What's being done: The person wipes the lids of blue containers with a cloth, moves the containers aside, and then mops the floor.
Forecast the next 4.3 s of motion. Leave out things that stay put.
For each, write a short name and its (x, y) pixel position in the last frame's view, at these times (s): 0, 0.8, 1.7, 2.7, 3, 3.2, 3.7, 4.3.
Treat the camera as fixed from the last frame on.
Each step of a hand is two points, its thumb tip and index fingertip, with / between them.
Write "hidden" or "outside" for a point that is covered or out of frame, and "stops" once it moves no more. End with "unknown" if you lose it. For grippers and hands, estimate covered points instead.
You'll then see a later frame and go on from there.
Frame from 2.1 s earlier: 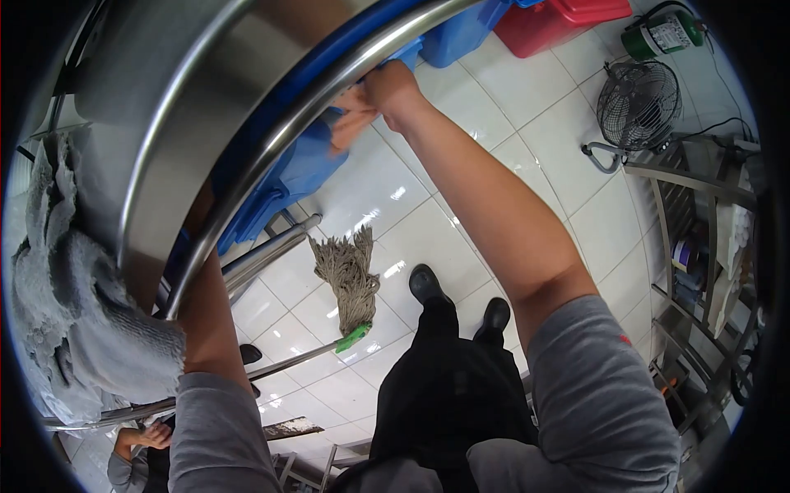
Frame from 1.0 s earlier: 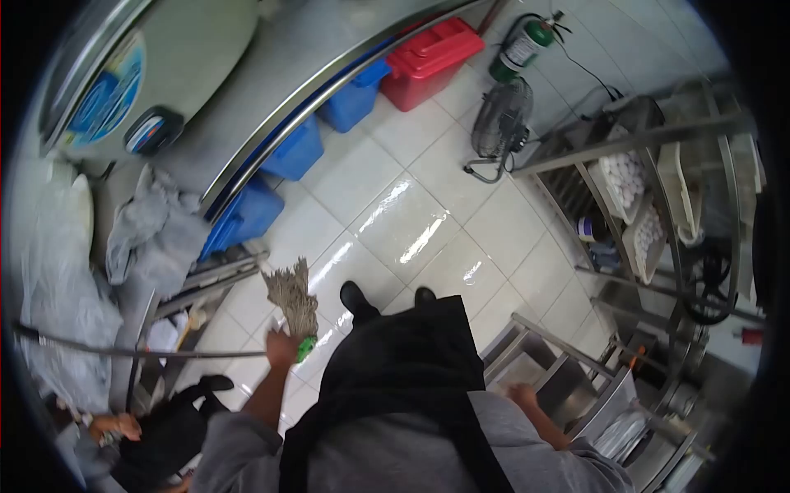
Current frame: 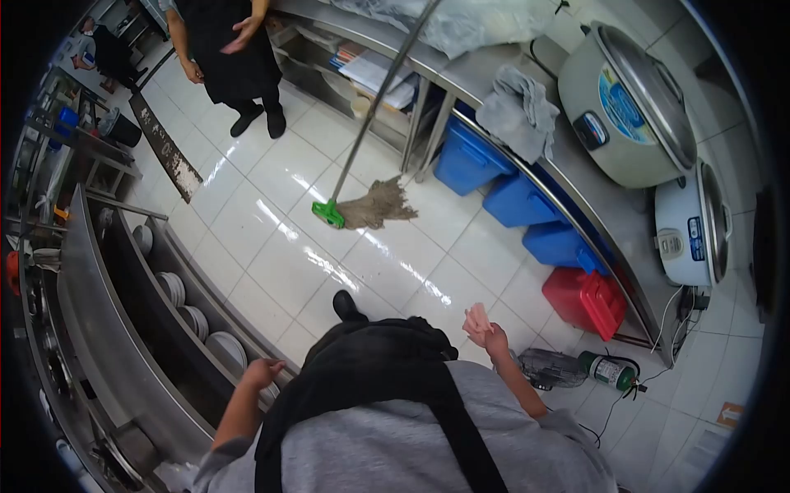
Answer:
string mop with green clamp and metal handle: (331, 214) (331, 214) (242, 138) (217, 86) (211, 72) (199, 67) (183, 41) (319, 136)
pink cleaning cloth: (476, 323) (378, 205) outside stops
left hand: (282, 360)/(278, 361) (200, 282)/(200, 266) (134, 187)/(133, 180) unknown
right hand: (489, 327)/(487, 321) (358, 175)/(355, 174) outside unknown

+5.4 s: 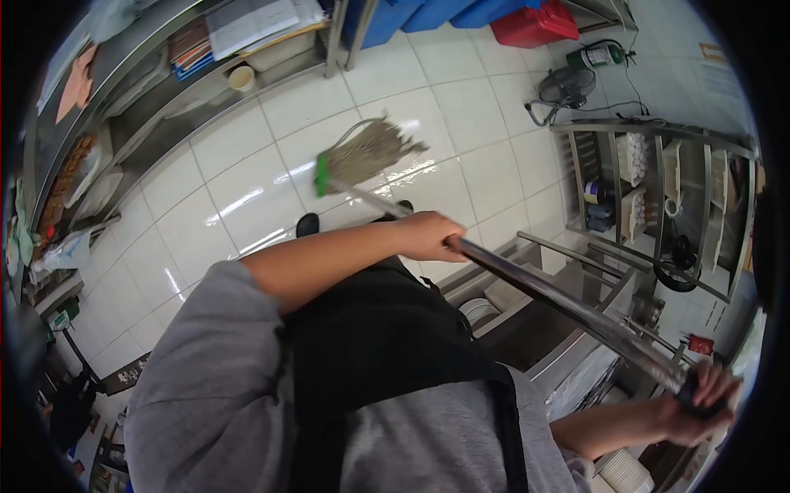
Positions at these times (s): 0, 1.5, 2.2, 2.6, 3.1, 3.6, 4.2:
string mop with green clamp and metal handle: (323, 175) (622, 209) (653, 192) (657, 194) (642, 207) (649, 204) (632, 220)
left hand: (460, 259)/(446, 243) (579, 286)/(588, 280) (592, 220)/(608, 217) (614, 233)/(617, 221) (587, 212)/(595, 223) (597, 227)/(602, 226) (575, 218)/(578, 228)

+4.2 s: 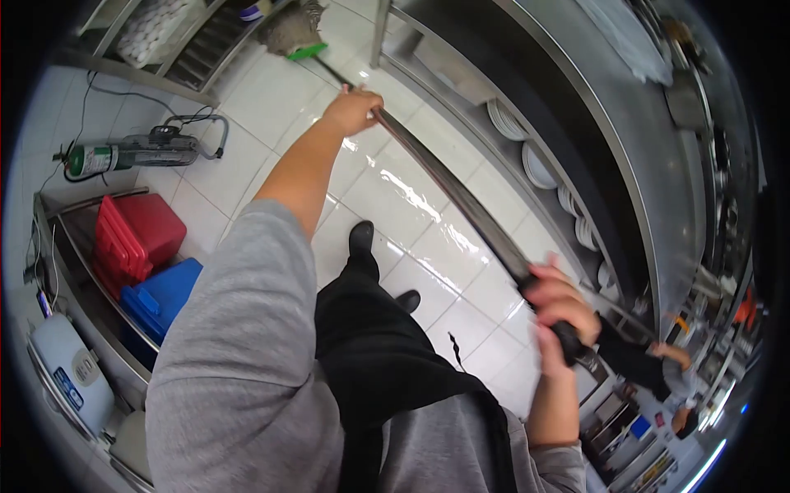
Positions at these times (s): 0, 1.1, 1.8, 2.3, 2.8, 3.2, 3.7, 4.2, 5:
string mop with green clamp and metal handle: (306, 51) (584, 382) (434, 270) (525, 242) (609, 354) (606, 377) (601, 382) (610, 324) (491, 222)
left hand: (366, 121)/(378, 104) (564, 417)/(567, 413) (485, 336)/(481, 329) (515, 283)/(510, 261) (559, 362)/(566, 355) (568, 395)/(577, 390) (557, 393)/(560, 392) (567, 347)/(569, 345) (464, 252)/(474, 244)
right hand: (531, 325)/(537, 316) outside unknown

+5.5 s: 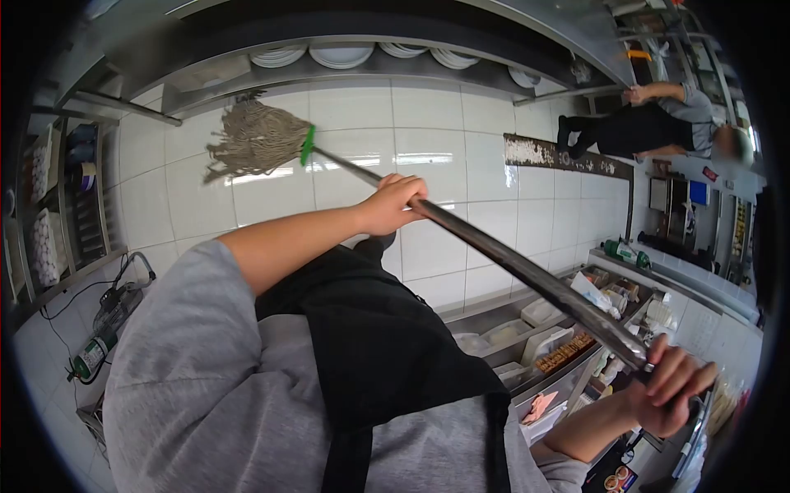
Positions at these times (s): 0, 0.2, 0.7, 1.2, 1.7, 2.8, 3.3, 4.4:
string mop with green clamp and metal handle: (306, 144) (454, 139) (572, 152) (423, 138) (93, 212) (114, 158) (518, 101) (501, 131)
left hand: (423, 213)/(421, 196) (514, 208)/(515, 195) (592, 207)/(595, 198) (506, 229)/(504, 218) (210, 174)/(203, 167) (274, 182)/(250, 179) (514, 193)/(507, 179) (534, 249)/(532, 240)
right hand: (683, 397)/(688, 386) (713, 361)/(712, 365) (704, 305)/(715, 303) unknown

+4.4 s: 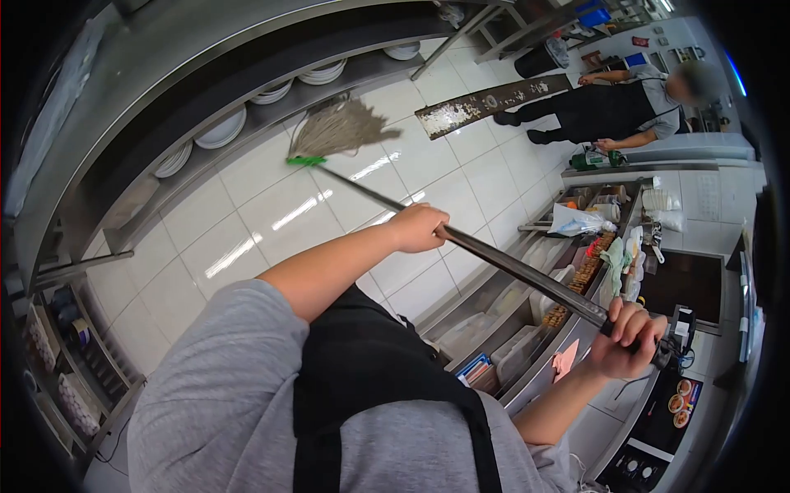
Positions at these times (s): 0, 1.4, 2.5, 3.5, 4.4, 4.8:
string mop with green clamp and metal handle: (306, 159) (474, 177) (583, 109) (626, 87) (634, 89) (629, 92)
left hand: (440, 237)/(433, 230) (489, 252)/(497, 240) (563, 170)/(566, 171) (505, 78)/(496, 69) (573, 82)/(567, 77) (584, 90)/(581, 87)
right hand: (651, 332)/(643, 335) (685, 302)/(680, 305) (669, 176)/(663, 184) (643, 111)/(641, 113) (659, 116)/(658, 117) (637, 117)/(636, 117)

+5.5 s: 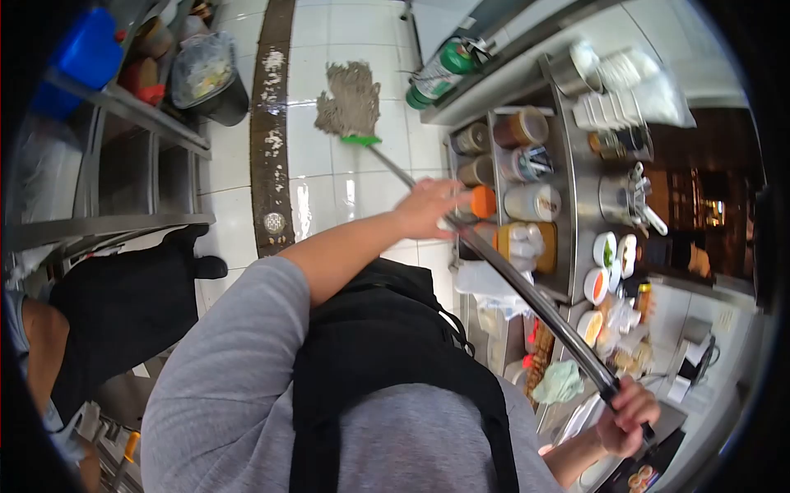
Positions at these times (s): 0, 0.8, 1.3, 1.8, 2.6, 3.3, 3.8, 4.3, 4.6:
string mop with green clamp and metal handle: (359, 138) (445, 178) (428, 195) (411, 212) (280, 23) (259, 192) (264, 128) outside outside
left hand: (449, 234)/(465, 202) (462, 238)/(468, 233) unknown
right hand: (632, 428)/(628, 419) (570, 470)/(575, 460) unknown

